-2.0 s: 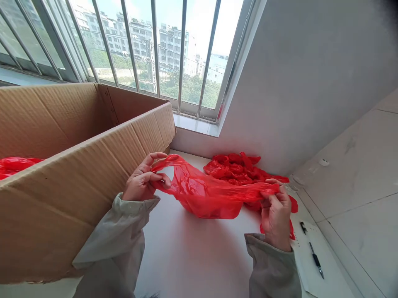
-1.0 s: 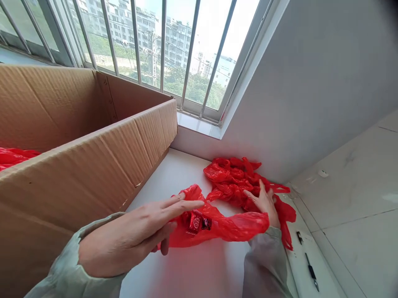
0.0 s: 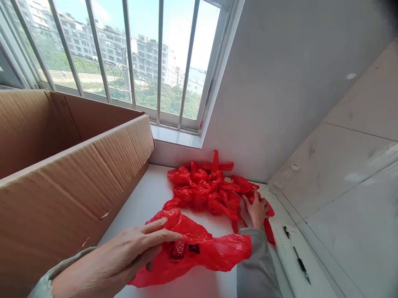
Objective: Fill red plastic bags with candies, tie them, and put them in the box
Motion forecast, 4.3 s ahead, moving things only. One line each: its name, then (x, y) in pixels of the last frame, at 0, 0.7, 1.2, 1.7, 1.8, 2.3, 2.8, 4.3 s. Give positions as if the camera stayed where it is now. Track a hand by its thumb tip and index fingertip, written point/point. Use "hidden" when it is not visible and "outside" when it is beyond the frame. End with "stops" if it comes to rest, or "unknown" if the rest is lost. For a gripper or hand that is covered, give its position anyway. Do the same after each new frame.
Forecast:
red plastic bag with candies: (190, 248) (189, 242) (191, 236) (199, 237) (200, 243) (188, 246) (201, 248) (200, 245)
left hand: (150, 244)/(176, 230) (162, 230)/(181, 209) (149, 248)/(164, 204) (157, 252)/(177, 212) (156, 255)/(177, 214) (140, 266)/(181, 230) (155, 268)/(177, 232) (163, 270)/(180, 232)
right hand: (246, 194)/(256, 189) (228, 215)/(218, 216) (232, 244)/(228, 216) (247, 245)/(226, 221) (244, 248)/(223, 225) (215, 229)/(205, 232) (188, 236)/(186, 241) (183, 247)/(170, 242)

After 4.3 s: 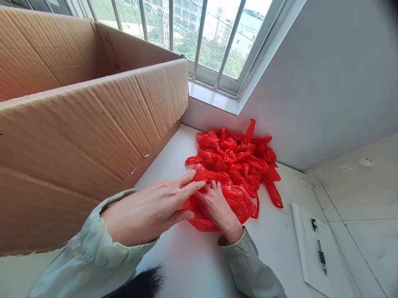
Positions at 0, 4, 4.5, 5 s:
red plastic bag with candies: (221, 200) (224, 192) (228, 190) (232, 181)
left hand: (189, 208)/(207, 184) (181, 183)/(216, 168) (194, 186)/(213, 161) (198, 178)/(213, 145)
right hand: (202, 197)/(192, 190) (258, 210)/(243, 194) (262, 201)/(253, 189) (306, 192)/(296, 184)

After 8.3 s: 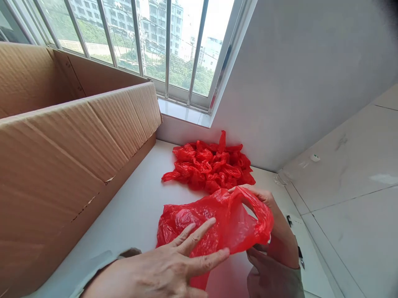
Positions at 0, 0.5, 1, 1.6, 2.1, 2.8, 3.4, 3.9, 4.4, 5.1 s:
red plastic bag with candies: (211, 228) (207, 220) (207, 210) (205, 208) (210, 213) (200, 209) (199, 220) (198, 221) (187, 222) (192, 222)
left hand: (194, 293)/outside (208, 285)/(203, 294) (178, 181)/(189, 195) (159, 164)/(181, 197) (183, 189)/(180, 179) (173, 166)/(169, 183) (221, 226)/(217, 215) (207, 190)/(202, 224) (207, 213)/(200, 204) (190, 191)/(190, 196)

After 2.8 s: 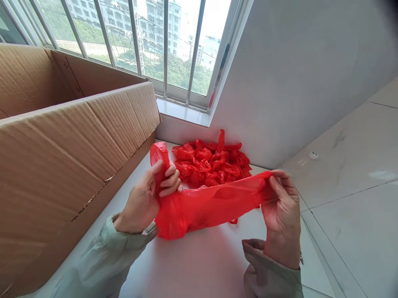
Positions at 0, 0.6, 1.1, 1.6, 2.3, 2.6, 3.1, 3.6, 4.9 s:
red plastic bag with candies: (199, 207) (198, 217) (198, 219) (187, 220) (191, 220) (197, 229) (203, 211) (210, 199) (206, 203)
left hand: (172, 165)/(168, 182) (219, 223)/(216, 213) (206, 188)/(201, 222) (206, 211)/(199, 202) (189, 190)/(189, 194) (194, 208)/(200, 207) (198, 199)/(194, 209) (187, 207)/(189, 216) (175, 214)/(175, 219)
right hand: (272, 177)/(276, 174) (198, 230)/(176, 238) (218, 190)/(215, 186) (214, 212)/(211, 208) (205, 193)/(195, 178) (202, 188)/(205, 193) (221, 178)/(227, 182) (236, 175)/(241, 180) (233, 174)/(236, 177)

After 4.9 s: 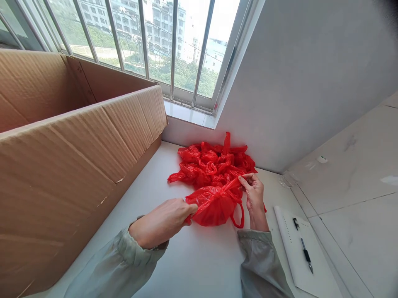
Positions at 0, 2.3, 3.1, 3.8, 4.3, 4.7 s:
red plastic bag with candies: (213, 205) (7, 181) outside hidden hidden hidden
red plastic bag with candies: hidden hidden hidden (189, 175) (197, 199) (193, 199)
right hand: (240, 177)/(244, 179) outside (93, 92)/(84, 101) (199, 181)/(194, 172) (208, 212)/(203, 207) (203, 203)/(201, 203)

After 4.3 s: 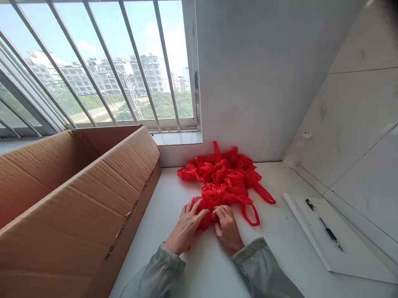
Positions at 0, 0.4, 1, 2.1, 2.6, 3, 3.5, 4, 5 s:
red plastic bag with candies: (204, 212) (201, 213) (205, 213) (200, 217) (196, 218) (198, 221) (197, 223) (189, 232) (195, 234)
left hand: (196, 224)/(208, 212) (200, 217)/(197, 211) (185, 207)/(186, 208) (173, 211)/(169, 207) (163, 206)/(160, 203) (172, 204)/(166, 191) (161, 215)/(162, 192) (162, 240)/(175, 247) (204, 234)/(206, 240)
right hand: (218, 222)/(211, 218) (211, 215)/(210, 215) (227, 205)/(223, 207) (228, 208)/(227, 199) (229, 206)/(225, 200) (227, 213)/(223, 204) (235, 210)/(238, 193) (207, 232)/(209, 236) (207, 252)/(197, 208)

